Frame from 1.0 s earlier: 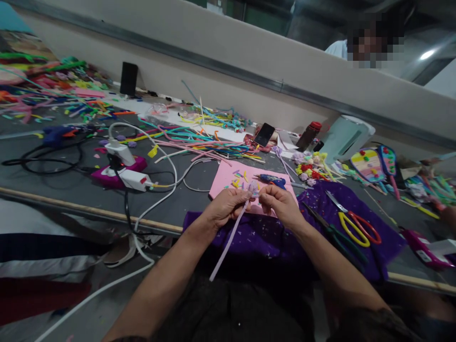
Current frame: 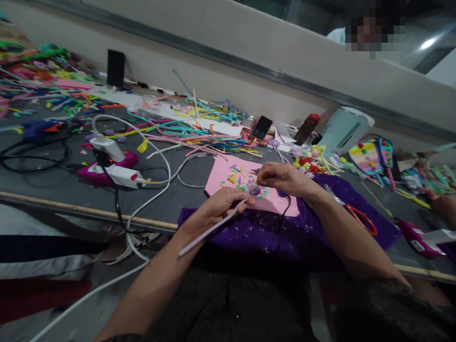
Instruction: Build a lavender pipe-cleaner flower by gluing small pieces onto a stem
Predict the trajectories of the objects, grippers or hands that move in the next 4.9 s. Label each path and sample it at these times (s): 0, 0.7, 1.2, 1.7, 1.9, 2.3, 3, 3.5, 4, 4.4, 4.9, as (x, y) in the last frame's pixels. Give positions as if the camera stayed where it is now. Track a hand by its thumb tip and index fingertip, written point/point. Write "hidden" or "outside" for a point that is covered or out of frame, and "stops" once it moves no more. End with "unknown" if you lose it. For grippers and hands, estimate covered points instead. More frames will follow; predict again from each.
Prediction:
lavender pipe-cleaner flower with stem: (235, 212) (234, 211) (234, 211) (235, 210) (234, 210) (234, 208) (240, 187) (259, 189) (253, 191) (252, 190) (244, 193)
left hand: (250, 197)/(253, 204) (251, 197)/(253, 205) (251, 196)/(253, 204) (250, 194)/(252, 203) (250, 194)/(252, 202) (246, 188)/(250, 196) (237, 177)/(242, 176) (236, 179)/(240, 179) (239, 178)/(234, 189) (242, 183)/(241, 180) (241, 181)/(239, 186)
right hand: (263, 184)/(259, 187) (261, 188)/(260, 191) (259, 186)/(258, 189) (258, 186)/(255, 187) (258, 187)/(255, 188) (263, 178)/(257, 173) (240, 187)/(241, 193) (258, 180)/(257, 186) (253, 185)/(253, 190) (252, 186)/(252, 192) (243, 191)/(243, 193)

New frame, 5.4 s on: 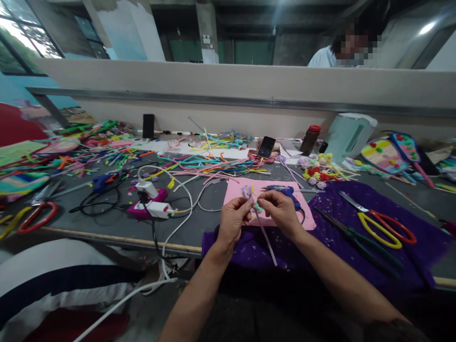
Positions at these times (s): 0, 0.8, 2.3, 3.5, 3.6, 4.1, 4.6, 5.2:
lavender pipe-cleaner flower with stem: (256, 212) (258, 215) (256, 214) (255, 216) (255, 217) (258, 214) (263, 211) (246, 215)
right hand: (259, 203)/(258, 204) (260, 199)/(260, 202) (254, 209)/(256, 215) (251, 213)/(254, 221) (251, 213)/(254, 221) (257, 207)/(258, 215) (261, 202)/(263, 210) (287, 188)/(285, 190)

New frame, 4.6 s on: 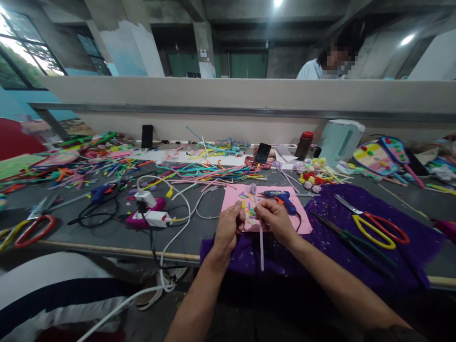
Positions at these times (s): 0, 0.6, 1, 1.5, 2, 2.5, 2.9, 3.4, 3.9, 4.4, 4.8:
lavender pipe-cleaner flower with stem: (259, 217) (244, 222) (243, 223) (245, 222) (251, 223) (252, 226) (251, 226) (251, 225) (250, 224) (249, 224) (247, 222)
blue hot glue gun: (282, 198) (282, 198) (282, 198) (282, 198) (282, 198) (282, 198) (282, 198) (282, 198) (281, 195) (292, 176) (281, 189)
left hand: (243, 204)/(245, 215) (243, 207)/(244, 209) (246, 208)/(247, 209) (247, 208)/(249, 210) (251, 207)/(251, 214) (254, 209)/(253, 218) (254, 209)/(253, 218) (255, 209)/(253, 217) (253, 208)/(252, 215) (249, 206)/(248, 215) (244, 203)/(244, 213)
right hand: (257, 207)/(260, 215) (281, 193)/(280, 196) (274, 204)/(274, 206) (266, 204)/(264, 206) (261, 209)/(259, 209) (258, 212)/(258, 214) (260, 210)/(262, 214) (267, 202)/(262, 205) (285, 202)/(292, 205) (295, 179)/(292, 185) (279, 199)/(276, 193)

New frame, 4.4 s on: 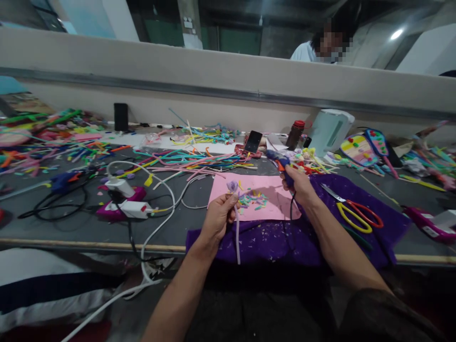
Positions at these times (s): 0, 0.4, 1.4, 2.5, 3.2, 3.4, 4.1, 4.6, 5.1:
blue hot glue gun: (282, 164) (269, 178) (256, 197) (254, 197) (254, 198) (254, 198) (273, 179) (254, 185) (254, 185)
left hand: (237, 196)/(236, 205) (232, 193)/(232, 202) (232, 194)/(231, 202) (232, 195)/(231, 202) (233, 195)/(232, 203) (233, 195)/(231, 203) (237, 197)/(236, 205) (243, 202)/(241, 212) (247, 208)/(243, 215)
right hand: (285, 168)/(282, 174) (269, 189)/(266, 182) (262, 208)/(260, 205) (261, 210)/(260, 206) (261, 211)/(262, 210) (261, 211)/(260, 208) (273, 182)/(273, 183) (260, 200)/(257, 195) (259, 199)/(257, 200)

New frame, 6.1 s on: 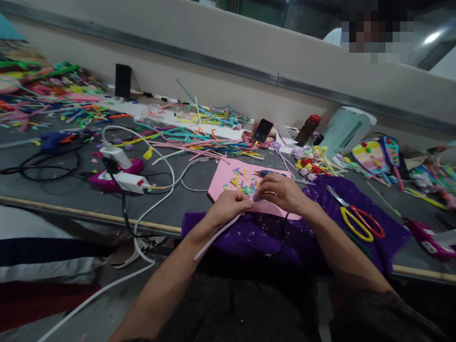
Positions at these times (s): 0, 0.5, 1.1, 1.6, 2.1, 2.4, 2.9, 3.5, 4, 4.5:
lavender pipe-cleaner flower with stem: (237, 218) (236, 218) (235, 213) (232, 204) (241, 208) stops
left hand: (252, 204)/(249, 211) (253, 205)/(250, 210) (251, 198)/(247, 203) (239, 183)/(241, 183) (241, 185)/(242, 188) (240, 186)/(240, 189) (240, 186)/(235, 194) (241, 190)/(240, 192) stops
right hand: (261, 196)/(257, 197) (260, 197)/(256, 199) (268, 189)/(262, 185) (235, 190)/(237, 200) (239, 195)/(242, 204) (239, 196)/(243, 205) (238, 196)/(241, 206) (239, 198)/(240, 203) (241, 195)/(240, 204) (255, 181)/(254, 185)

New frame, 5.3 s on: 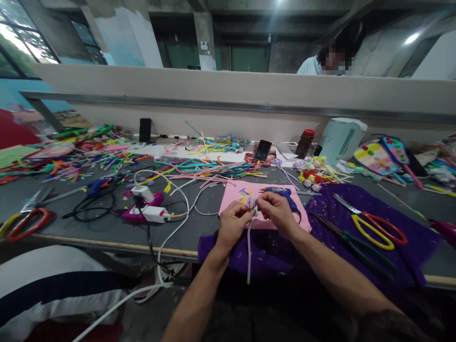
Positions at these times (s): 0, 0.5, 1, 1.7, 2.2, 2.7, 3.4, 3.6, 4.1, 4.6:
lavender pipe-cleaner flower with stem: (249, 231) (250, 227) (256, 225) (254, 227) (254, 224) (254, 221) (256, 219) (255, 219) (256, 219) (254, 223)
left hand: (254, 213)/(252, 216) (251, 209)/(248, 214) (249, 206)/(249, 205) (247, 206)/(245, 211) (251, 208)/(250, 210) (248, 205)/(248, 206) (242, 204)/(240, 211) (242, 202)/(237, 215) (247, 206)/(248, 205) (248, 207)/(248, 208)
right hand: (258, 201)/(260, 207) (262, 198)/(260, 207) (250, 209)/(255, 218) (247, 212)/(253, 221) (250, 211)/(250, 218) (250, 208)/(251, 217) (252, 207)/(252, 213) (252, 207)/(252, 215) (253, 207)/(254, 214) (250, 212)/(251, 217)

